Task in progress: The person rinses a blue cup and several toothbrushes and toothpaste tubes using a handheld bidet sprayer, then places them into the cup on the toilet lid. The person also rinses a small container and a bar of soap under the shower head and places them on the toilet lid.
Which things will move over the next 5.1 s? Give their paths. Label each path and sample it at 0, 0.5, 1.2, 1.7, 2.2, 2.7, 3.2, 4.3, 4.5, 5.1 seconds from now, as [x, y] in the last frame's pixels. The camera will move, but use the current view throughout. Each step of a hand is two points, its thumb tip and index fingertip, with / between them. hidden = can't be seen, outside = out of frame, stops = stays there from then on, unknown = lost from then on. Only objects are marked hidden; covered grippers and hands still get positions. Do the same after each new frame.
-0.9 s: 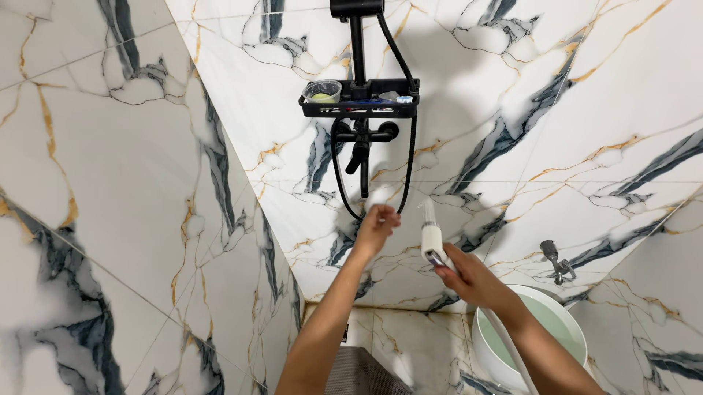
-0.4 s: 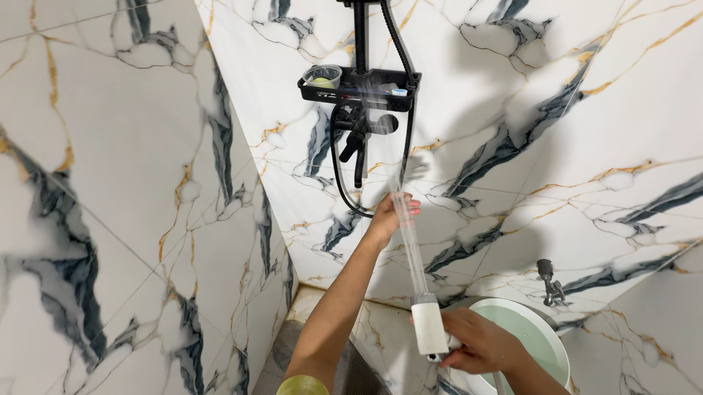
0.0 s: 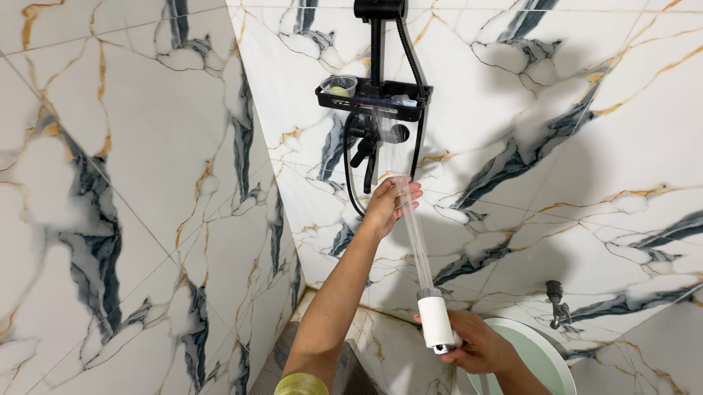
white handheld bidet sprayer: [435, 321] [432, 323] [433, 301] [429, 311] [432, 324] [392, 340] [403, 333] [404, 349] [404, 354] [408, 353]
small clear container with yellow-green soap: [339, 87] [339, 87] [338, 87] [348, 87] [341, 81] [384, 198] [383, 208] [381, 229] [388, 233] [376, 234]
left hand: [400, 184]/[409, 180] [403, 175]/[412, 176] [358, 112]/[357, 96] [338, 94]/[341, 80] [343, 110]/[345, 97] [375, 224]/[381, 214] [376, 232]/[377, 227] [391, 247]/[378, 231] [395, 245]/[389, 236] [366, 236]/[376, 242]
right hand: [442, 359]/[424, 319] [441, 362]/[420, 320] [432, 319]/[421, 299] [417, 325]/[413, 305] [424, 344]/[417, 317] [402, 373]/[383, 344] [405, 361]/[395, 339] [401, 380]/[397, 356] [401, 385]/[395, 361] [407, 383]/[399, 363]

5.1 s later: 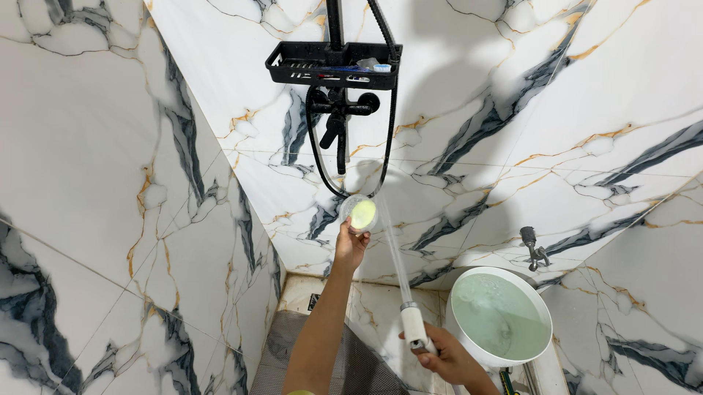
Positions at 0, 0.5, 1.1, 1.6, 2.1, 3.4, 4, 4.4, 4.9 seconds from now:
white handheld bidet sprayer: [414, 327] [439, 308] [448, 319] outside outside outside outside outside outside
small clear container with yellow-green soap: [359, 213] [336, 198] [347, 229] [466, 370] outside outside stops
left hand: [347, 215]/[359, 220] [341, 217]/[333, 201] [349, 249]/[341, 241] [442, 380]/[444, 367] outside outside outside outside outside
right hand: [420, 357]/[406, 338] [440, 333]/[424, 316] [431, 340]/[434, 322] outside outside outside outside outside outside

